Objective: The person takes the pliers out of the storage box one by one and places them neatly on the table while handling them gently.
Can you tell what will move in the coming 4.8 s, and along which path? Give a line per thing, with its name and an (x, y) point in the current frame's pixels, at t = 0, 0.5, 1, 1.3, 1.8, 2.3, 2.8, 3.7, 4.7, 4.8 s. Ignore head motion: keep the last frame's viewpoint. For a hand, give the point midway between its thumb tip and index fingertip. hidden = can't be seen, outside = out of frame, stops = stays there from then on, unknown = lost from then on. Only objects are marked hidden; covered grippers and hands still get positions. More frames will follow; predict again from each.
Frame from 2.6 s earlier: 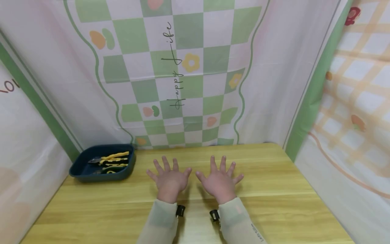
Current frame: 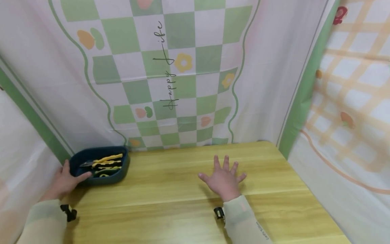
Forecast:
dark blue storage box: (99, 165) (99, 165) (106, 168) (106, 168) (111, 168) (120, 168) (127, 170) (139, 174) (158, 180) (159, 181)
left hand: (85, 166) (85, 170) (90, 172) (90, 173) (96, 173) (106, 173) (114, 174) (125, 176) (143, 183) (145, 184)

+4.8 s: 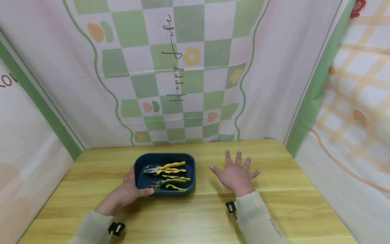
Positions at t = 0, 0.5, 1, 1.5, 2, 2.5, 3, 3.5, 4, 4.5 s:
dark blue storage box: (165, 174) (175, 178) (179, 182) (179, 182) (182, 184) (185, 188) (187, 192) stops
left hand: (151, 177) (160, 182) (160, 183) (159, 179) (162, 183) (165, 188) (166, 192) stops

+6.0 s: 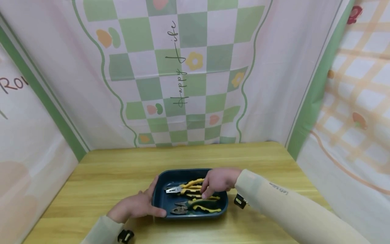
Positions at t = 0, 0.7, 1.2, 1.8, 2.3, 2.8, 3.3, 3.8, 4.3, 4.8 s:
yellow and black combination pliers: (188, 188) (188, 188) (190, 186) (189, 185) (191, 184) (199, 170) (212, 156) (224, 147) (231, 163) (231, 175)
right hand: (209, 196) (212, 189) (213, 195) (213, 189) (217, 187) (223, 180) (231, 169) (241, 158) (244, 168) (244, 180)

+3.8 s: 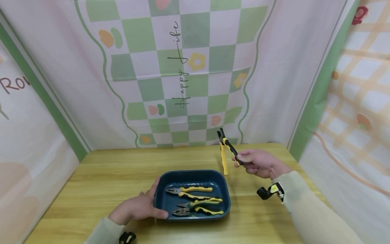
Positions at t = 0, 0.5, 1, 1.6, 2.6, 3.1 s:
yellow and black combination pliers: (227, 150) (234, 166) (234, 177) (230, 182) (234, 189) (248, 193)
right hand: (243, 160) (246, 170) (246, 182) (241, 191) (243, 185) (255, 190)

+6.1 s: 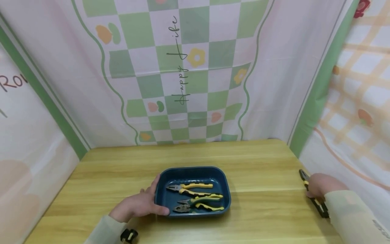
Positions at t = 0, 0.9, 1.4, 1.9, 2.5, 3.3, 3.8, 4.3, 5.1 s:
green and yellow pliers: (197, 202) (197, 202) (197, 202) (197, 202) (197, 202) (197, 202) (197, 202) (197, 199) (195, 183)

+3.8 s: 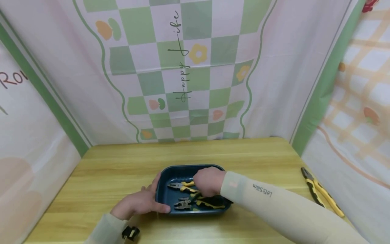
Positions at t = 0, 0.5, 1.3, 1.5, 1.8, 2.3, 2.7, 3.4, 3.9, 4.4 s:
green and yellow pliers: (198, 200) (199, 197) (197, 181) (199, 174) (202, 167) (215, 155) (228, 151) (238, 179) stops
right hand: (212, 193) (214, 189) (220, 178) (222, 176) (224, 173) (232, 164) (244, 162) (256, 183) (254, 184) (255, 179)

